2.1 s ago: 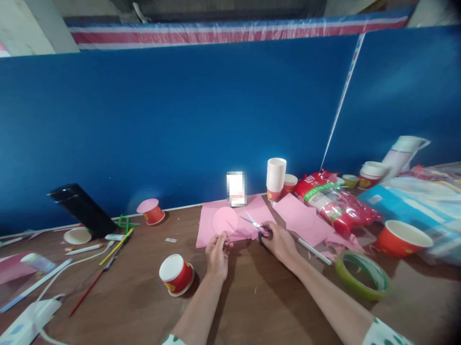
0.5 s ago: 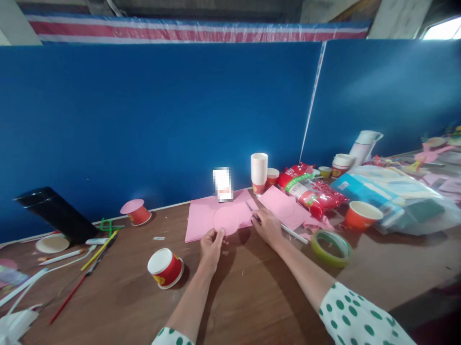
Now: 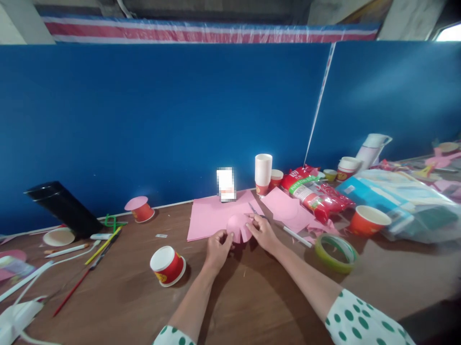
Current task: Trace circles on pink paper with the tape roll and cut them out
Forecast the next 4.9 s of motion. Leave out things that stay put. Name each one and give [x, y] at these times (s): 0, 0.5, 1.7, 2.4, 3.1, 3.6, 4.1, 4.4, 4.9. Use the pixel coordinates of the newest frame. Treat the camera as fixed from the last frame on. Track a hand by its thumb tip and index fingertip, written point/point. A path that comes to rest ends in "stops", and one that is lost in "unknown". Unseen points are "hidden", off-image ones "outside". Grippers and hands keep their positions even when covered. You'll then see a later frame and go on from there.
pink paper circle: [239, 227] [227, 222] stops
red paper cup with yellow emblem: [168, 265] [168, 265] hidden [221, 236] [230, 241] [243, 251] [232, 236] [228, 237] [226, 240]
white marker pen: [297, 237] [297, 237] [297, 237] [297, 237] [276, 238] [260, 238] [262, 253] stops
left hand: [234, 233]/[232, 240] [221, 227]/[209, 221] unknown
right hand: [248, 223]/[244, 216] [247, 224]/[245, 214] [246, 229]/[241, 223] [245, 229]/[240, 225] [279, 226]/[275, 225] [253, 216]/[250, 213] [248, 224]/[250, 231] [241, 240]/[246, 236] [239, 242]/[243, 241]

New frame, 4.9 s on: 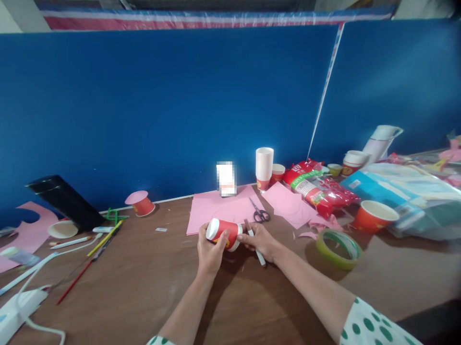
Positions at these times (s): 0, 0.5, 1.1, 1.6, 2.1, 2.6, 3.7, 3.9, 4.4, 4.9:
red paper cup with yellow emblem: [224, 234] [221, 236] [219, 235] [220, 235] [221, 235] [220, 235] [221, 235] [219, 234] [242, 249] [241, 256]
white marker pen: [256, 247] [256, 253] [255, 255] [255, 254] [255, 255] [255, 256] [256, 256] [257, 255] [265, 237] hidden
left hand: [226, 231]/[215, 224] [227, 232]/[217, 225] [226, 232]/[220, 229] [229, 233]/[223, 228] [230, 235]/[223, 228] [227, 232]/[222, 228] [232, 235]/[226, 226] [228, 232]/[221, 226] [252, 262]/[247, 236] [221, 230]/[230, 225]
right hand: [237, 236]/[241, 236] [235, 241]/[238, 241] [236, 242]/[236, 241] [235, 244]/[237, 244] [235, 243]/[237, 243] [234, 245]/[235, 243] [235, 244]/[237, 242] [237, 241]/[237, 241] [258, 210]/[256, 218] unknown

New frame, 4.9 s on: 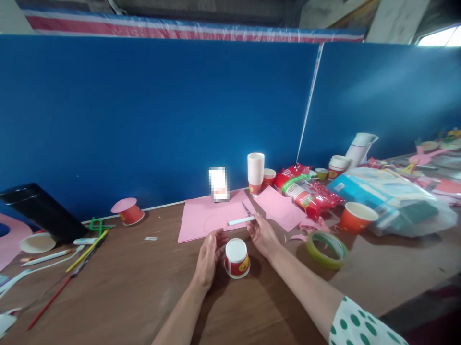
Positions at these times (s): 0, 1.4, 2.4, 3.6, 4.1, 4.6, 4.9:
white marker pen: hidden [210, 236] [209, 235] [184, 227] [193, 224] [219, 219] [241, 230]
left hand: [213, 237]/[222, 231] [215, 233]/[216, 234] [221, 233]/[223, 233] [192, 219]/[200, 224] [195, 220]/[203, 221] [219, 224]/[221, 214] [235, 235]/[238, 222]

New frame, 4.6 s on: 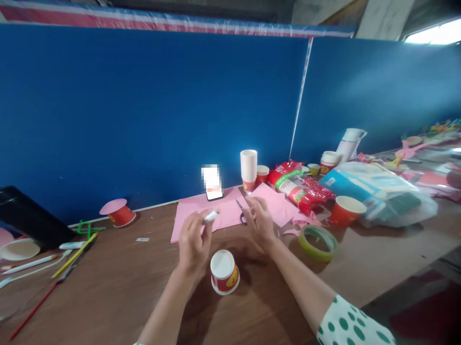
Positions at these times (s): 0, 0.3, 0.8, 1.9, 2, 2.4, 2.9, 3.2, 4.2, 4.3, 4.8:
red paper cup with yellow emblem: [225, 272] [225, 272] [225, 272] [210, 240] [209, 240] [211, 239] [197, 237] [195, 236] [198, 234] stops
white marker pen: [210, 217] [233, 227] [241, 219] [231, 223] [231, 223] [232, 223] [238, 220] [236, 221] [234, 223] [234, 224] [232, 227]
left hand: [210, 221]/[212, 211] [227, 232]/[230, 219] [211, 242]/[210, 223] [209, 234]/[218, 227] [207, 233]/[218, 226] [210, 236]/[217, 226] [194, 233]/[211, 227] [190, 232]/[209, 224] [195, 232]/[205, 224] stops
right hand: [247, 211]/[246, 198] [225, 238]/[228, 209] [237, 222]/[231, 215] [229, 230]/[224, 219] [229, 231]/[223, 219] [229, 230]/[225, 219] [235, 225]/[231, 215] [233, 226]/[230, 216] [232, 228]/[227, 219] stops

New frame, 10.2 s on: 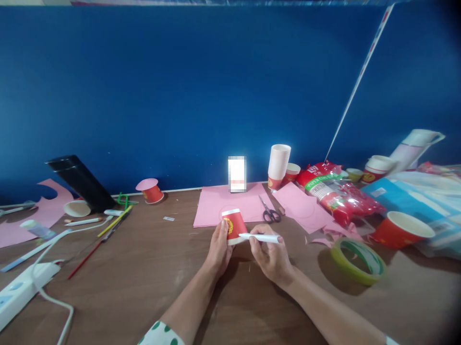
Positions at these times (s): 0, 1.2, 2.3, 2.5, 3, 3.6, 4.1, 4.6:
right hand: [253, 240]/[252, 241] [255, 236]/[253, 238] [253, 235]/[251, 239] [254, 234]/[252, 239] [255, 233]/[252, 238] [257, 232]/[255, 237] stops

